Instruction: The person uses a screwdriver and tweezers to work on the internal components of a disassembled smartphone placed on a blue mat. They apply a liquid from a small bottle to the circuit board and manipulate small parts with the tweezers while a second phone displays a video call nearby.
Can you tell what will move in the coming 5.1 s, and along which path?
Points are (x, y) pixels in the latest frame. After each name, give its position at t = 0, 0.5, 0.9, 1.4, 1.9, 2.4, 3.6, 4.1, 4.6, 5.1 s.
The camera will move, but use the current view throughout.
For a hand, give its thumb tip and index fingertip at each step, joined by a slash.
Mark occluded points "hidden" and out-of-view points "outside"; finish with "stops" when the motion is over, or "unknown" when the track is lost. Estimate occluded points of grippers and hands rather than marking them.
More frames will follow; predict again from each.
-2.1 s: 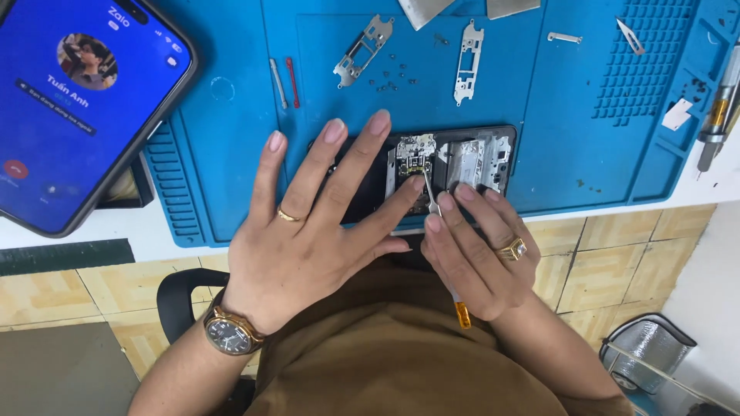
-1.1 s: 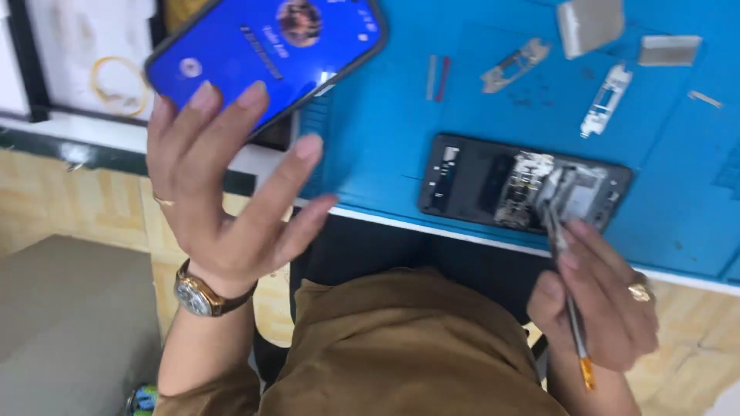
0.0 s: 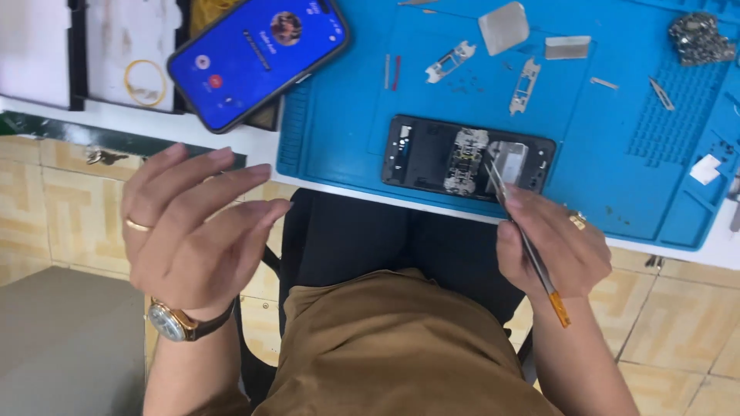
smartphone in dark case: (259, 53) (259, 53) (259, 53) (259, 53) (259, 53) (274, 44) stops
metal tweezers with orange taped end: (527, 243) (512, 226) (512, 209) (512, 208) (496, 220) (500, 216) (500, 214) (500, 214) (530, 229) (527, 224)
left hand: (291, 203)/(272, 201) (464, 216)/(461, 160) (459, 209)/(460, 151) (448, 208)/(448, 150) (305, 94)/outside (298, 82)/outside (275, 118)/outside (247, 112)/(136, 29) (247, 138)/(195, 86) (260, 135)/(194, 63)
right hand: (504, 223)/(507, 201) (494, 200)/(487, 183) (488, 180)/(483, 170) (485, 174)/(479, 168) (475, 188)/(473, 181) (476, 187)/(474, 179) (477, 186)/(476, 175) (480, 186)/(476, 177) (506, 190)/(503, 179) (506, 194)/(495, 181)

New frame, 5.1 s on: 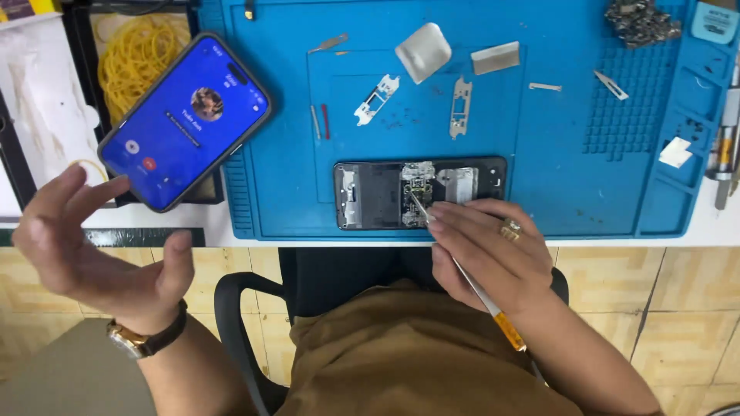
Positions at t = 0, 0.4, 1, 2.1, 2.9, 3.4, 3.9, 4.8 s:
metal tweezers with orange taped end: (467, 273) (452, 275) (435, 274) (447, 289) (450, 287) (444, 282) (445, 284) (453, 283)
left hand: (177, 232)/(44, 227) (156, 236)/outside (165, 225)/outside (199, 196)/(64, 120) (205, 228)/(85, 164) (189, 211)/(84, 154) (80, 224)/(26, 185) (238, 179)/(57, 35)
right hand: (443, 242)/(429, 230) (425, 251)/(420, 234) (412, 251)/(414, 232) (414, 260)/(413, 243) (421, 259)/(414, 244) (416, 252)/(416, 237) (415, 253)/(415, 238) (424, 257)/(417, 243)

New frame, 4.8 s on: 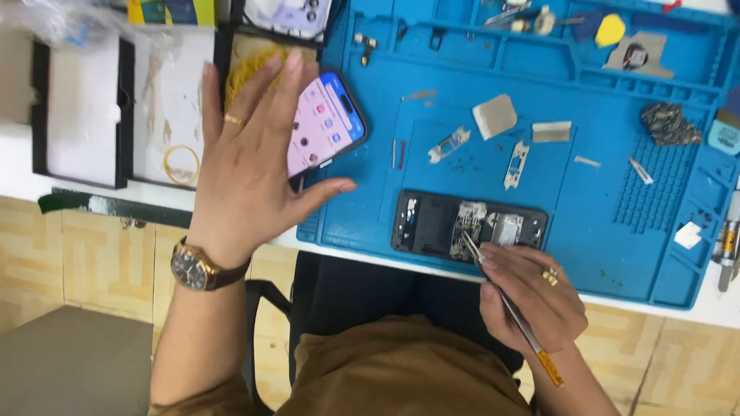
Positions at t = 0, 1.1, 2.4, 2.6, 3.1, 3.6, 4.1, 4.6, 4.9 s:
smartphone in dark case: (318, 125) (288, 140) (167, 122) (175, 156) (175, 156) hidden hidden hidden hidden
metal tweezers with orange taped end: (512, 309) (513, 320) (512, 322) (521, 330) (526, 319) (519, 276) (507, 267) (487, 262) (483, 263)
left hand: (360, 188)/(295, 65) (315, 179)/(237, 70) (197, 146)/(70, 80) (205, 166)/(108, 119) (458, 315)/(468, 259) (464, 278)/(460, 229) (463, 273)/(460, 224) stops
right hand: (488, 283)/(482, 270) (481, 290)/(479, 273) (485, 297)/(482, 276) (493, 299)/(491, 281) (500, 289)/(499, 269) (494, 252)/(496, 236) (486, 242)/(482, 232) (473, 242)/(472, 237) (471, 247)/(469, 239)

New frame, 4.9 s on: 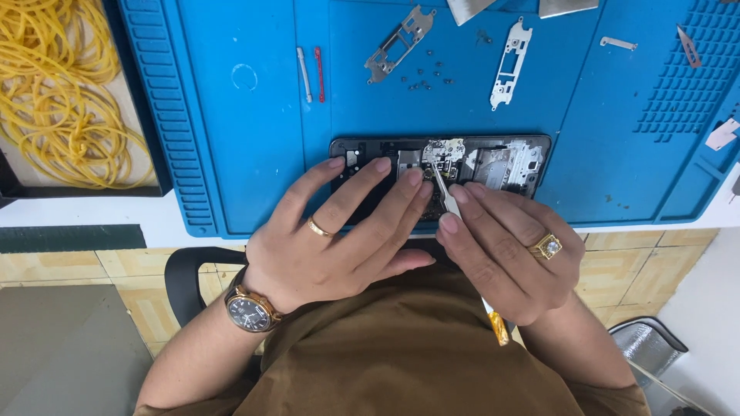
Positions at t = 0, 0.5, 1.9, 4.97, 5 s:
metal tweezers with orange taped end: (469, 254) (531, 257) (619, 277) hidden hidden
left hand: (441, 255)/(429, 188) (440, 257)/(430, 187) (432, 251)/(437, 198) (431, 263)/(429, 221) (434, 268)/(432, 222)
right hand: (449, 227)/(445, 218) (490, 221)/(490, 202) (551, 255)/(526, 247) (727, 223)/(706, 211) (727, 223)/(706, 211)

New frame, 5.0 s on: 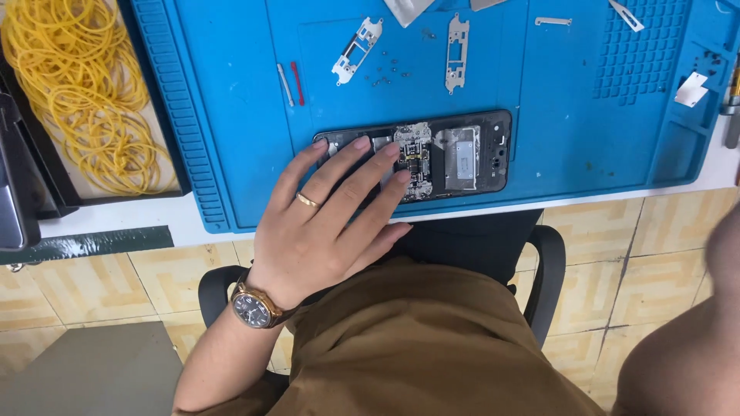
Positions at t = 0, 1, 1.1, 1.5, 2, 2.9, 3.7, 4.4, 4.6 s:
green and gold precision screwdriver: hidden (582, 215) (599, 216) (462, 217) (442, 212) (429, 210) (454, 213) (448, 208) (442, 216)
left hand: (413, 219)/(404, 176) (388, 174)/(397, 147) (383, 175)/(392, 148) (382, 179)/(383, 147) (381, 180)/(379, 143) (383, 177)/(378, 147) stops
right hand: outside/(718, 170) (598, 220)/(519, 178) (608, 214)/(543, 186) (446, 229)/(444, 194) (426, 224)/(424, 189) (411, 222)/(412, 186) (439, 227)/(435, 191) (433, 219)/(433, 188) (428, 225)/(426, 197)

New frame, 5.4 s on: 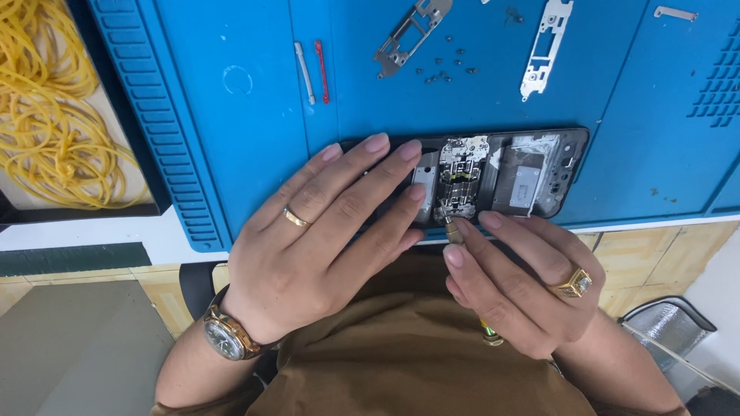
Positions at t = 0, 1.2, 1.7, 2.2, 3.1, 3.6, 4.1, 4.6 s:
disassembled black smartphone: (460, 178) (463, 202) (470, 213) (493, 226) (523, 244) (510, 236) (675, 256) outside
green and gold precision screwdriver: (471, 280) (517, 299) (526, 305) (559, 323) (607, 341) (657, 365) outside hidden
left hand: (424, 227)/(422, 188) (440, 260)/(448, 238) (442, 275)/(446, 222) (464, 298)/(480, 243) (524, 318)/(542, 225) (479, 333)/(526, 203) unknown
right hand: (451, 278)/(451, 247) (501, 285)/(500, 271) (522, 302)/(518, 276) (549, 319)/(551, 287) (605, 336)/(605, 303) (636, 379)/(694, 370) outside unknown

